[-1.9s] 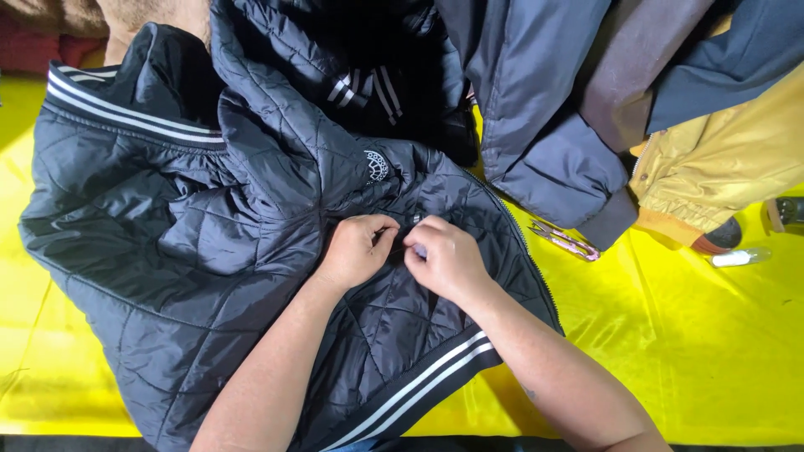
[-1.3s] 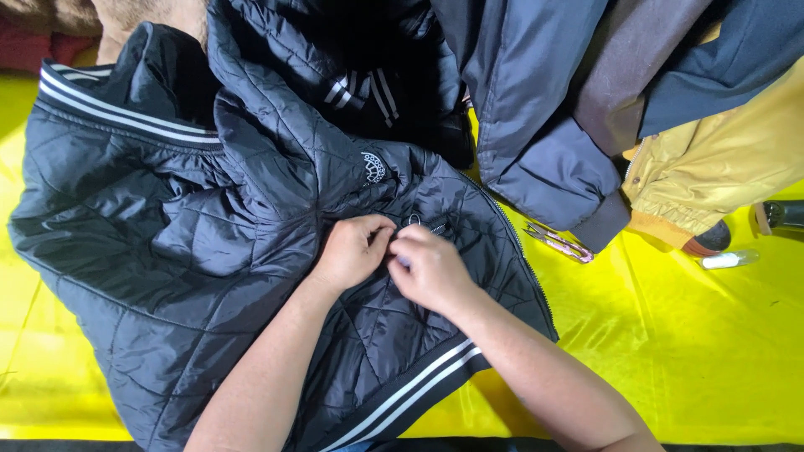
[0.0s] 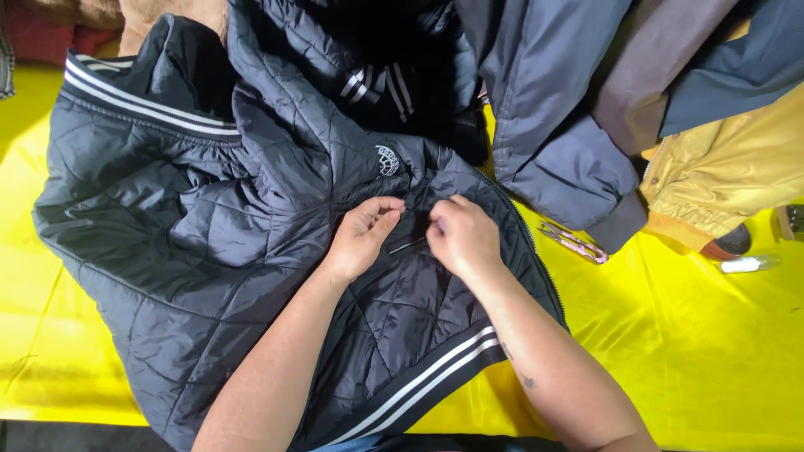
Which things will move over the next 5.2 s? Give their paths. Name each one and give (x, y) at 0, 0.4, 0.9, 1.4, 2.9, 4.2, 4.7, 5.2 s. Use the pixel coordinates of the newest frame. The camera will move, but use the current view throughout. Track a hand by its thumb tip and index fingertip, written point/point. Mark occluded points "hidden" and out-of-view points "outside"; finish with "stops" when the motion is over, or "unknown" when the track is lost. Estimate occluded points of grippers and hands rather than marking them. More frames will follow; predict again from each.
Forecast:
small purple-gray wad: (440, 229) (424, 236) (427, 233) (436, 223) (428, 226) (455, 210) (444, 213) (493, 194)
left hand: (397, 212)/(403, 206) (397, 212)/(402, 207) (396, 215)/(401, 209) (396, 215)/(403, 209) (401, 231)/(407, 208) (404, 235)/(410, 208) (403, 235)/(418, 220) (407, 243)/(422, 227)
right hand: (429, 229)/(431, 224) (421, 237)/(423, 234) (419, 235)/(422, 230) (428, 226)/(424, 221) (420, 222)/(421, 221) (442, 209)/(444, 210) (435, 211)/(434, 212) (486, 194)/(489, 187)

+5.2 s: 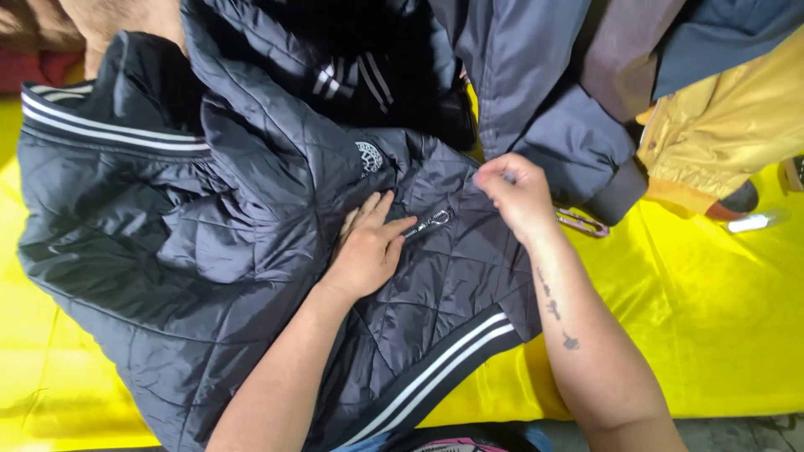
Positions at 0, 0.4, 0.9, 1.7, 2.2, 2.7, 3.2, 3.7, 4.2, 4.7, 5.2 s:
small purple-gray wad: (484, 178) (483, 186) (460, 205) (465, 205) (465, 211) (468, 205) (459, 218) (466, 213) (472, 214) (475, 216) (477, 221)
left hand: (399, 238)/(414, 219) (402, 238)/(416, 220) (440, 213)/(445, 198) (435, 222)/(435, 198) (434, 224)/(434, 200) (430, 223)/(431, 197) (432, 225)/(432, 199) (434, 226)/(433, 200) (435, 227)/(434, 201) (434, 229)/(436, 206) (437, 230)/(439, 207)
right hand: (477, 179)/(479, 171) (464, 193)/(466, 177) (452, 210)/(456, 200) (454, 207)/(459, 203) (455, 217)/(460, 214) (449, 210)/(452, 204) (451, 221)/(454, 220) (449, 215)/(451, 213) (452, 220)/(452, 217) (456, 224)/(456, 224) (459, 222)/(459, 222)

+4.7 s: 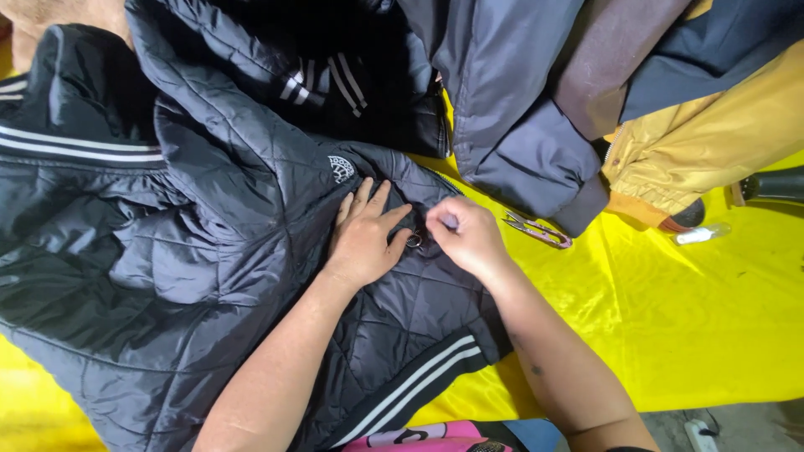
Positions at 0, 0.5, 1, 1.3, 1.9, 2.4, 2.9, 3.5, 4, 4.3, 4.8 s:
black quilted jacket with white-striped trim: (247, 241) (253, 241) (251, 241) (247, 240) (253, 240) (252, 244) (253, 244) (260, 241) stops
small purple-gray wad: (448, 221) (451, 226) (443, 237) (434, 239) (449, 234) (457, 227) (463, 225) (466, 199) (443, 223) (427, 273) (415, 276)
left hand: (406, 233)/(408, 208) (409, 234)/(411, 209) (408, 236)/(409, 210) (407, 236)/(408, 211) (408, 235)/(411, 210) (410, 235)/(411, 209) (410, 233)/(410, 206) (402, 245)/(407, 220) (416, 301)/(408, 226) (415, 300)/(407, 226) (409, 293)/(407, 224)
right hand: (429, 229)/(429, 229) (432, 228)/(432, 228) (429, 240)/(431, 240) (425, 241)/(429, 244) (430, 248)/(430, 245) (431, 235)/(431, 233) (439, 229)/(438, 223) (444, 202)/(448, 192) (441, 230)/(441, 227) (412, 270)/(413, 270) (401, 274)/(404, 276)

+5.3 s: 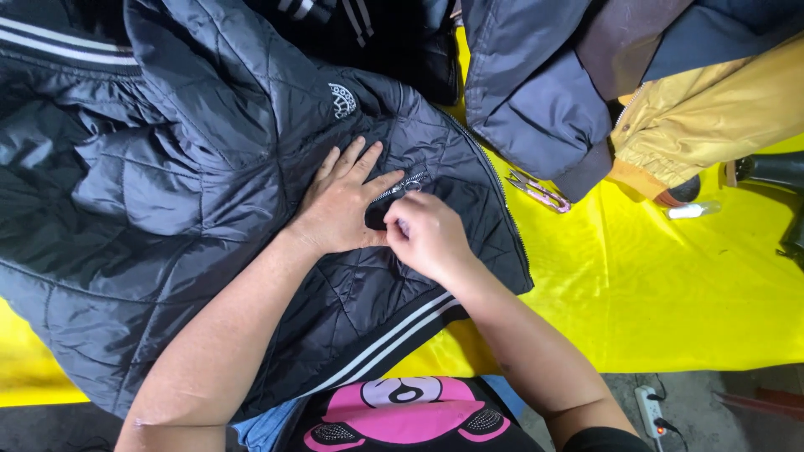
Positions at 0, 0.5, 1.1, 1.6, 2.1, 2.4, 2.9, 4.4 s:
small purple-gray wad: (402, 227) (404, 225) (409, 217) (413, 219) (408, 224) (477, 175) (460, 177) (431, 196)
right hand: (390, 223)/(390, 226) (395, 217)/(395, 217) (426, 196)/(425, 192) (428, 201)/(425, 196) (404, 213)/(403, 214) (460, 175)/(457, 174) (447, 177)/(445, 174) (422, 188)/(423, 190)

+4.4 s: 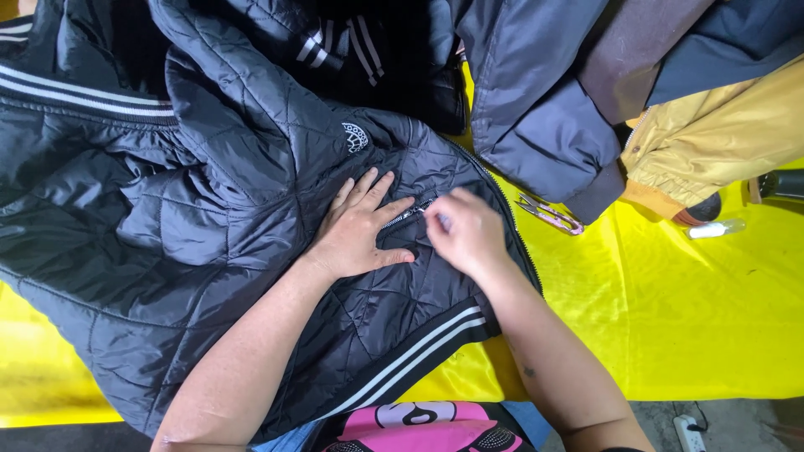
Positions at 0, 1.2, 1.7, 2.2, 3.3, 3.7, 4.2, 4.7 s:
small purple-gray wad: (442, 221) (462, 208) (442, 221) (463, 215) (453, 222) (493, 199) stops
left hand: (414, 259)/(409, 200) (412, 237)/(410, 186) (427, 239)/(428, 190) (432, 243)/(428, 193) (433, 237)/(417, 242) stops
right hand: (433, 213)/(434, 216) (454, 206)/(453, 203) (435, 216)/(435, 211) (448, 205)/(449, 206) (441, 216)/(443, 211) (465, 198)/(475, 193) (469, 197)/(477, 190) (476, 193)/(486, 189)

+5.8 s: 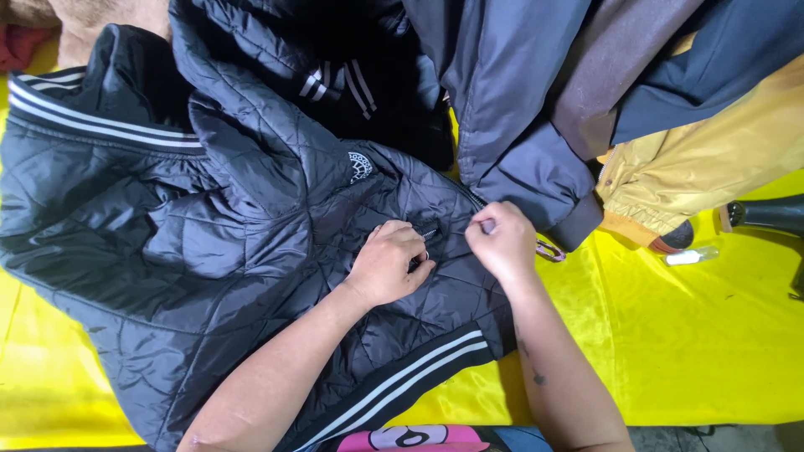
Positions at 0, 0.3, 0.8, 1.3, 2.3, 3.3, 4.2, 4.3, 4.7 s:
small purple-gray wad: (486, 226) (470, 236) (466, 238) (462, 244) (454, 239) (464, 238) (491, 238) (471, 253) (489, 244)
left hand: (429, 263)/(418, 264) (429, 264)/(418, 266) (429, 265)/(419, 267) (426, 266)/(416, 267) (427, 265)/(419, 263) (424, 258)/(420, 259) (414, 249)/(423, 246) (414, 248)/(422, 246) (420, 254)/(425, 248)
right hand: (470, 229)/(473, 227) (459, 237)/(464, 234) (455, 244)/(459, 239) (456, 244)/(457, 240) (443, 234)/(445, 232) (447, 231)/(452, 232) (472, 233)/(475, 232) (454, 247)/(455, 246) (472, 239)/(473, 238)

